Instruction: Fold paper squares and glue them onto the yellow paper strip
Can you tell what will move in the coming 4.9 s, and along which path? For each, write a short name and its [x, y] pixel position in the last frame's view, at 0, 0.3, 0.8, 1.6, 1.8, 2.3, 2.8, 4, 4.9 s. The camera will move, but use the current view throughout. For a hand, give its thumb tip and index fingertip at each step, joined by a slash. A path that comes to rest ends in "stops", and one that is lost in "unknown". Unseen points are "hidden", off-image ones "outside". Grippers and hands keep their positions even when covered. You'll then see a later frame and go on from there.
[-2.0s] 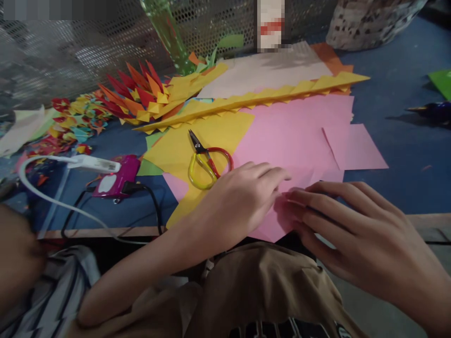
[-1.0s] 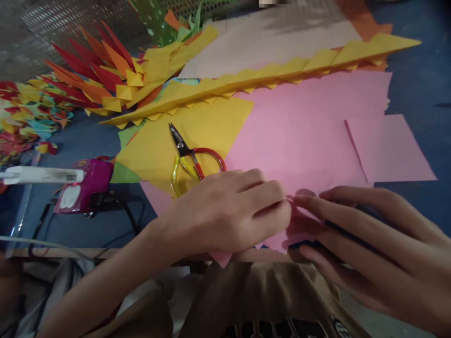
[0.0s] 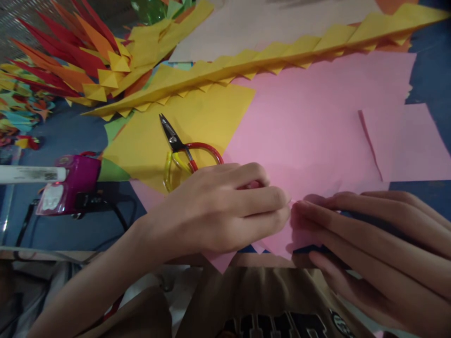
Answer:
small folded pink paper: [292, 216] [292, 214] [302, 234] [282, 217] [284, 218] [283, 217] [288, 221] [292, 218] [296, 225]
left hand: [274, 214]/[280, 213] [273, 210]/[282, 212] [301, 265]/[298, 218] [282, 263]/[280, 251] [273, 254]/[284, 251] [279, 236]/[280, 235] [280, 226]/[275, 225] [283, 256]/[284, 239] [295, 245]/[283, 240]
right hand: [314, 249]/[303, 228] [318, 248]/[309, 228] [324, 248]/[306, 233] [335, 249]/[310, 243] [330, 248]/[312, 247] [326, 253]/[312, 246] [334, 269]/[307, 255] [336, 262]/[312, 252] [316, 254]/[309, 253]

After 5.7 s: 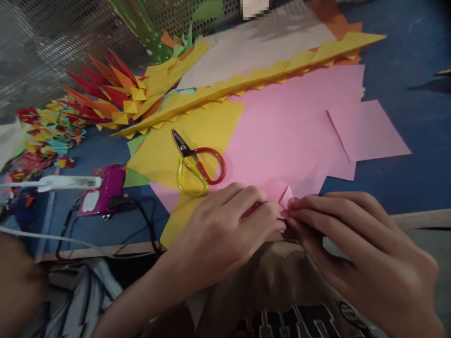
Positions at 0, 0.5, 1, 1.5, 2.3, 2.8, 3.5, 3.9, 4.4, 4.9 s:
small folded pink paper: [282, 204] [271, 205] [277, 201] [284, 202] [285, 201] [285, 201] [270, 204] stops
left hand: [277, 220]/[271, 216] [257, 227]/[267, 221] [275, 223]/[276, 211] [280, 208]/[276, 213] [281, 202]/[275, 212] [283, 205]/[274, 211] [254, 235]/[265, 219] [258, 212]/[259, 210] [252, 207]/[249, 215] [250, 203]/[252, 199]
right hand: [300, 227]/[295, 216] [300, 229]/[291, 217] [303, 228]/[291, 213] [321, 238]/[299, 223] [318, 245]/[298, 222] [316, 238]/[297, 221] [314, 234]/[295, 221] [313, 232]/[294, 222] [315, 231]/[295, 221] [313, 234]/[296, 221]

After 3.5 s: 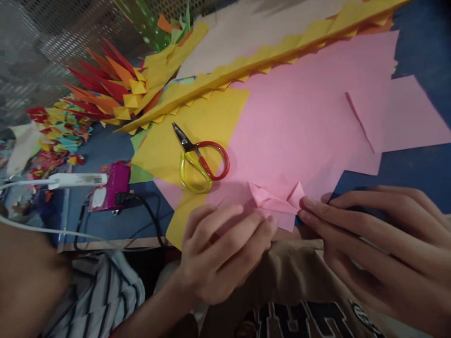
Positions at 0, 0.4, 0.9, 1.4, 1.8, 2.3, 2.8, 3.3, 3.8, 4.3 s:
small folded pink paper: [278, 201] [278, 200] [278, 201] [279, 201] [279, 196] [280, 194] [309, 199] [310, 202] [307, 202] [306, 199]
left hand: [260, 234]/[272, 217] [265, 210]/[266, 208] [259, 204]/[255, 213] [256, 200]/[258, 195] [290, 253]/[287, 216] [297, 255]/[290, 209] [322, 220]/[319, 188] [307, 194]/[305, 187] [302, 198]/[300, 190] [300, 213]/[298, 200]
right hand: [327, 233]/[306, 220] [326, 231]/[305, 221] [329, 230]/[307, 220] [326, 234]/[307, 220] [326, 233]/[307, 217] [319, 234]/[306, 220] [332, 227]/[320, 211] [334, 203]/[325, 191] [324, 201]/[316, 192] [339, 220]/[313, 202]

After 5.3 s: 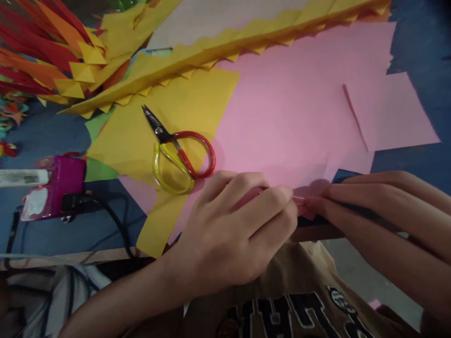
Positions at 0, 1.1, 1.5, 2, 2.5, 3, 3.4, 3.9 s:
small folded pink paper: [300, 205] [286, 208] [283, 208] [281, 208] [310, 197] [277, 200] [280, 205] [299, 200]
left hand: [286, 217]/[294, 206] [255, 212]/[274, 192] [257, 195]/[262, 193] [262, 200]/[266, 193] [298, 253]/[307, 198] [268, 218]/[258, 184] [264, 211]/[264, 190] [300, 194]/[319, 159]
right hand: [346, 240]/[312, 211] [323, 227]/[311, 210] [322, 220]/[316, 216] [318, 223]/[314, 213] [322, 217]/[328, 220] [310, 213]/[325, 224] [317, 227]/[326, 244] [325, 208]/[316, 182]

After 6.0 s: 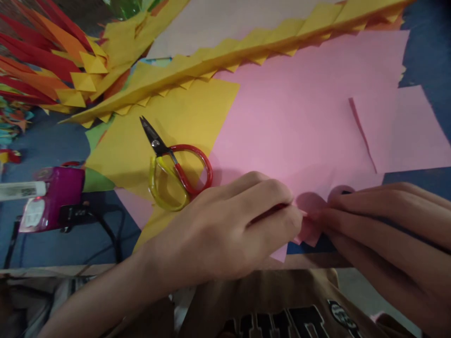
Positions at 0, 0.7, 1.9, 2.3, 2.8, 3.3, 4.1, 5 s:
small folded pink paper: [306, 225] [303, 223] [304, 222] [305, 223] [305, 222] [309, 219] [287, 217] [282, 215]
left hand: [293, 222]/[288, 231] [287, 232]/[289, 222] [288, 246]/[287, 228] [289, 243]/[287, 231] [294, 247]/[287, 231] [284, 232]/[285, 226] [280, 251]/[285, 241] [285, 251]/[291, 238]
right hand: [348, 240]/[311, 220] [341, 272]/[308, 232] [368, 272]/[318, 243] [372, 270]/[322, 232] [358, 260]/[321, 222] [352, 241]/[321, 220] [335, 257]/[319, 243] [334, 262]/[309, 246]

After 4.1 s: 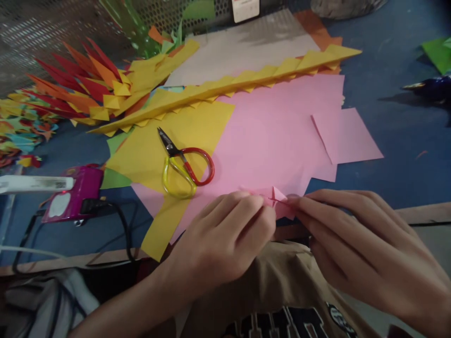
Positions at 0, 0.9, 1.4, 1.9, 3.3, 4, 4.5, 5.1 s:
small folded pink paper: [272, 200] [268, 199] [268, 198] [277, 198] [276, 202] [274, 201] [281, 211] [271, 215]
left hand: [267, 224]/[270, 215] [270, 223]/[274, 212] [266, 229]/[275, 214] [276, 207]/[272, 213] [271, 199]/[267, 201] [264, 206]/[269, 194] [269, 208]/[285, 210] [272, 216]/[282, 197]
right hand: [310, 230]/[296, 217] [310, 235]/[290, 222] [306, 229]/[290, 215] [327, 243]/[292, 223] [309, 230]/[295, 219] [314, 231]/[291, 216] [308, 231]/[299, 219] [305, 224]/[301, 217]

